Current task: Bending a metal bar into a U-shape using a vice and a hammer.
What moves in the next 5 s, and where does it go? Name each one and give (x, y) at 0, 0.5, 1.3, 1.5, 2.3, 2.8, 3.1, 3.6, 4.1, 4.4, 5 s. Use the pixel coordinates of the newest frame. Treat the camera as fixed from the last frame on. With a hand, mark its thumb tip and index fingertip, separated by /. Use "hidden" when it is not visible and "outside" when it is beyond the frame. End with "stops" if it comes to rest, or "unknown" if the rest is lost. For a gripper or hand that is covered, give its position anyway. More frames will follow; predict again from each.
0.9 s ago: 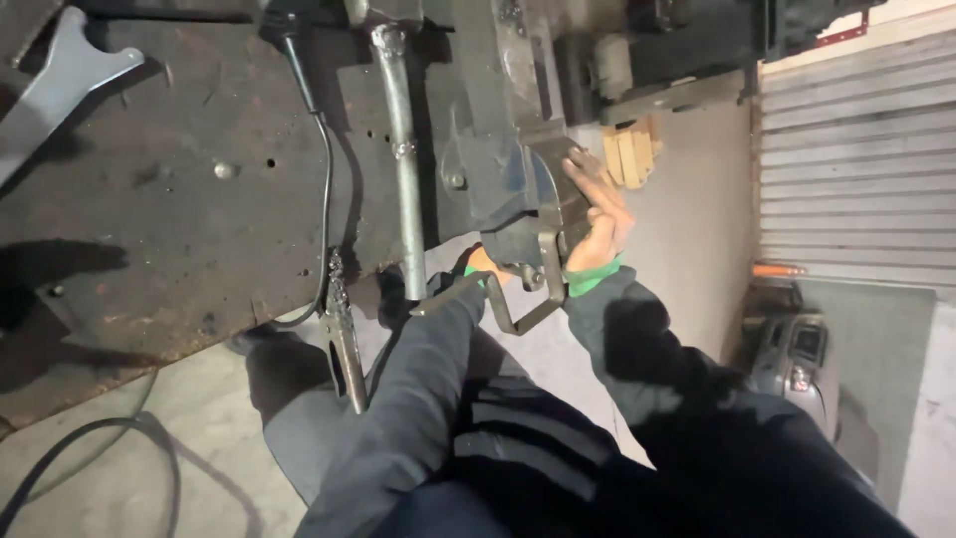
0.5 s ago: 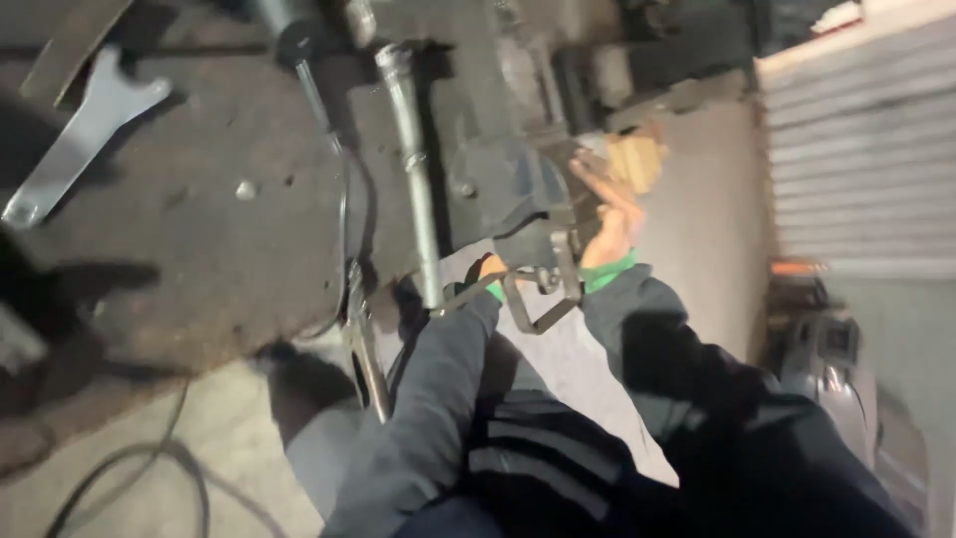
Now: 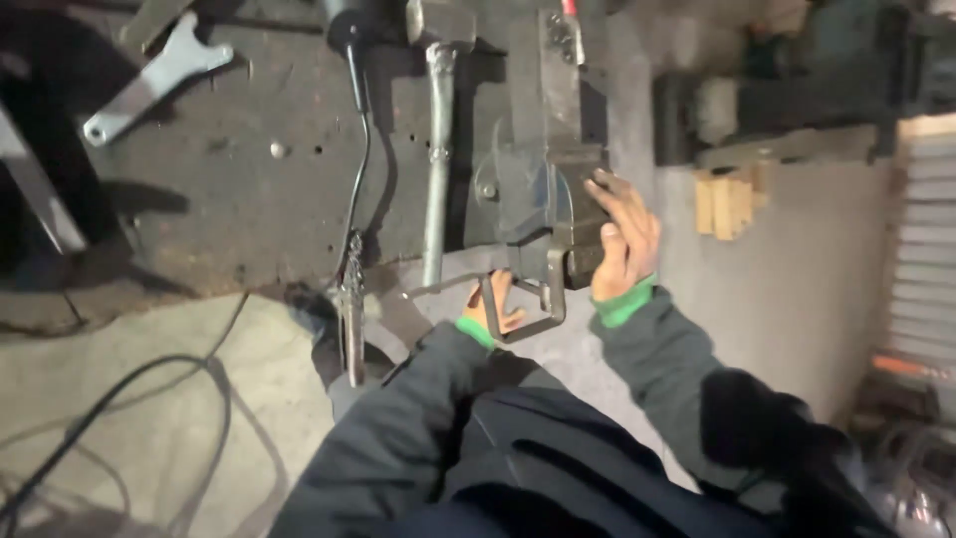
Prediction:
bent flat metal bar: (527, 329) (527, 329) (502, 318) (513, 346) (514, 323) (516, 306) (529, 319) (547, 310) (537, 288) (529, 297) (496, 346)
steel vice handle rod: (524, 285) (552, 306) (552, 306) (552, 306) (552, 306) (552, 306) (552, 306) (509, 325) (507, 308) (510, 306) (613, 282)
left hand: (522, 304)/(510, 273) (478, 358)/(426, 299) (478, 295)/(474, 300) (428, 304)/(423, 329) unknown
right hand: (607, 223)/(591, 186) (613, 259)/(575, 183) (620, 243)/(541, 214) (606, 244)/(550, 224) (585, 249)/(551, 231) (605, 205)/(559, 190) (618, 208)/(574, 183) (573, 266)/(567, 252) (528, 259)/(517, 250) (532, 256)/(524, 250) (659, 300)/(646, 274)

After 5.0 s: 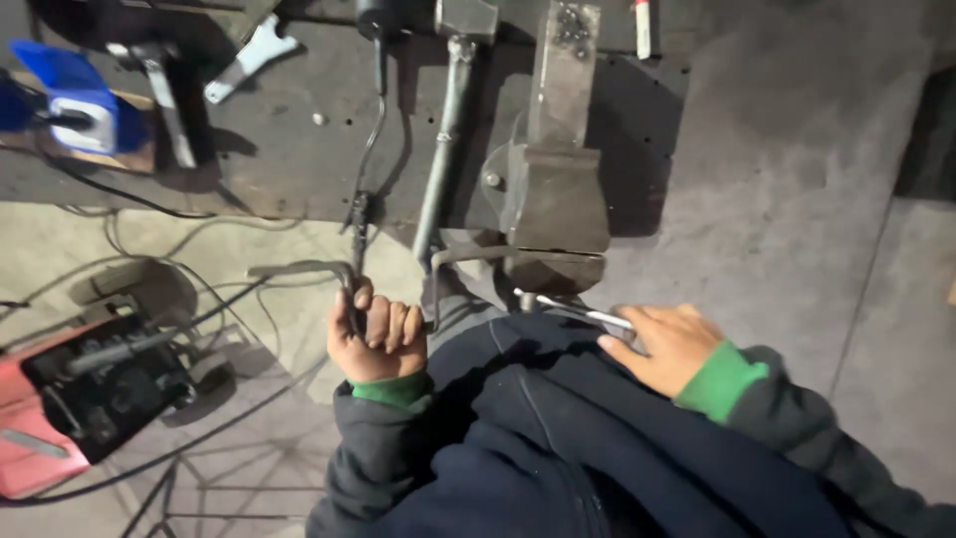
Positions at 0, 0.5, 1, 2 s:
bent flat metal bar: (391, 326) (329, 316) (389, 176) (406, 177)
steel vice handle rod: (583, 312) (615, 317) stops
left hand: (338, 293)/(364, 302) (290, 257)/(312, 287) (394, 152)/(382, 163) (387, 135)/(386, 146)
right hand: (603, 347)/(615, 317) (468, 307)/(471, 269) (462, 236)/(451, 205) (494, 210)/(473, 203)

